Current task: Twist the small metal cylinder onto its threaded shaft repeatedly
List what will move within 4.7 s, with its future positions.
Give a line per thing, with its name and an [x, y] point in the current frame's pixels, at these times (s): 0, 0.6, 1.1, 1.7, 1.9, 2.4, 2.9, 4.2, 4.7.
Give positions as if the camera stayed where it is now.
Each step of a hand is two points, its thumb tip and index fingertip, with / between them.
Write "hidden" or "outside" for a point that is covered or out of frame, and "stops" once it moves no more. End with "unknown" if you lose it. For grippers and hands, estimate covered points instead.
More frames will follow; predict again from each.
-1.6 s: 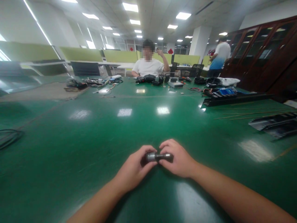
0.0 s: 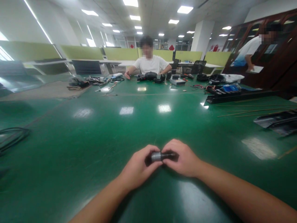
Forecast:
small metal cylinder with threaded shaft: [161, 156] [161, 157] [161, 156] [160, 155] [160, 155] [158, 154] [157, 153] [155, 150] [155, 150]
left hand: [160, 162]/[160, 154] [160, 162]/[160, 154] [159, 162]/[160, 154] [158, 160]/[158, 153] [158, 160]/[158, 152] [156, 159]/[156, 151] [155, 158]/[155, 151] [154, 155]/[154, 148] [154, 155]/[154, 148]
right hand: [166, 161]/[163, 156] [164, 160]/[163, 159] [164, 160]/[163, 158] [164, 158]/[165, 156] [164, 158]/[165, 156] [166, 157]/[166, 155] [166, 156]/[167, 153] [168, 153]/[168, 152] [168, 154]/[169, 152]

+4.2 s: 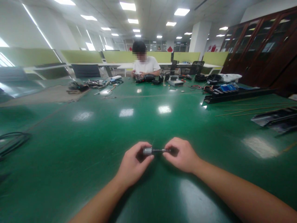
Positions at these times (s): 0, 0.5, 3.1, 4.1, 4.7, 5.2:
left hand: [152, 155]/[152, 149] [152, 155]/[152, 148] [121, 189]/[128, 179] unknown
right hand: [166, 154]/[166, 153] [166, 154]/[166, 153] [160, 166]/[161, 163] [158, 177]/[158, 169] stops

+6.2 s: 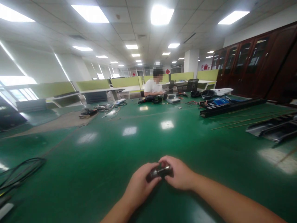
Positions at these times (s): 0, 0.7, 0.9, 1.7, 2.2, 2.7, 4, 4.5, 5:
left hand: [157, 179]/[159, 166] [157, 178]/[158, 173] [157, 173]/[155, 167] [158, 175]/[157, 167] stops
right hand: [168, 177]/[160, 164] [165, 181]/[160, 172] [164, 183]/[160, 172] [165, 178]/[159, 170] [165, 176]/[160, 170] [163, 176]/[161, 174] [165, 176]/[163, 175] stops

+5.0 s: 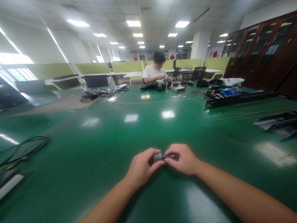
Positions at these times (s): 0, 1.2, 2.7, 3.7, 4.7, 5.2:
small metal cylinder with threaded shaft: [162, 157] [160, 154] [159, 152] [158, 151] [93, 143] hidden
left hand: [161, 162]/[160, 153] [161, 159]/[159, 152] [158, 156]/[158, 148] [158, 154]/[157, 148] [104, 142]/[104, 144] unknown
right hand: [167, 160]/[165, 158] [167, 157]/[166, 156] [168, 154]/[168, 154] [170, 152]/[169, 152] [168, 155]/[168, 154] [166, 158]/[166, 157]

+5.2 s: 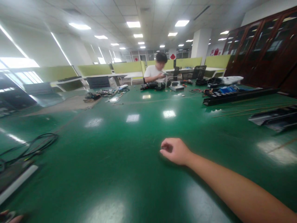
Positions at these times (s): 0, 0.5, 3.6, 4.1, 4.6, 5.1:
small metal cylinder with threaded shaft: hidden hidden [111, 167] [157, 155] [156, 154] [156, 148]
right hand: [162, 152]/[162, 150] [162, 154]/[162, 152] [158, 169]/[158, 160] [161, 163]/[161, 155] [160, 163]/[161, 156] [161, 164]/[163, 158]

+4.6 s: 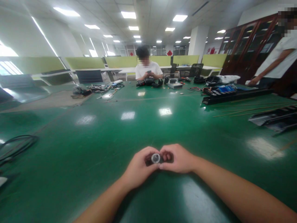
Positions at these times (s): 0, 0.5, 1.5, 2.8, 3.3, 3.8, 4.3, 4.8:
small metal cylinder with threaded shaft: [156, 159] [156, 152] [159, 153] [160, 155] [160, 155] [159, 154] [159, 153] [157, 152]
left hand: [162, 164]/[161, 158] [160, 157]/[162, 152] [159, 157]/[158, 151] [160, 160]/[158, 154] [160, 160]/[157, 154] [161, 160]/[157, 154] [160, 159]/[157, 153] [159, 157]/[155, 150]
right hand: [160, 169]/[161, 160] [161, 171]/[163, 163] [165, 158]/[160, 153] [163, 159]/[161, 157] [163, 159]/[162, 157] [164, 158]/[162, 157] [164, 157]/[163, 156] [164, 155]/[164, 154]

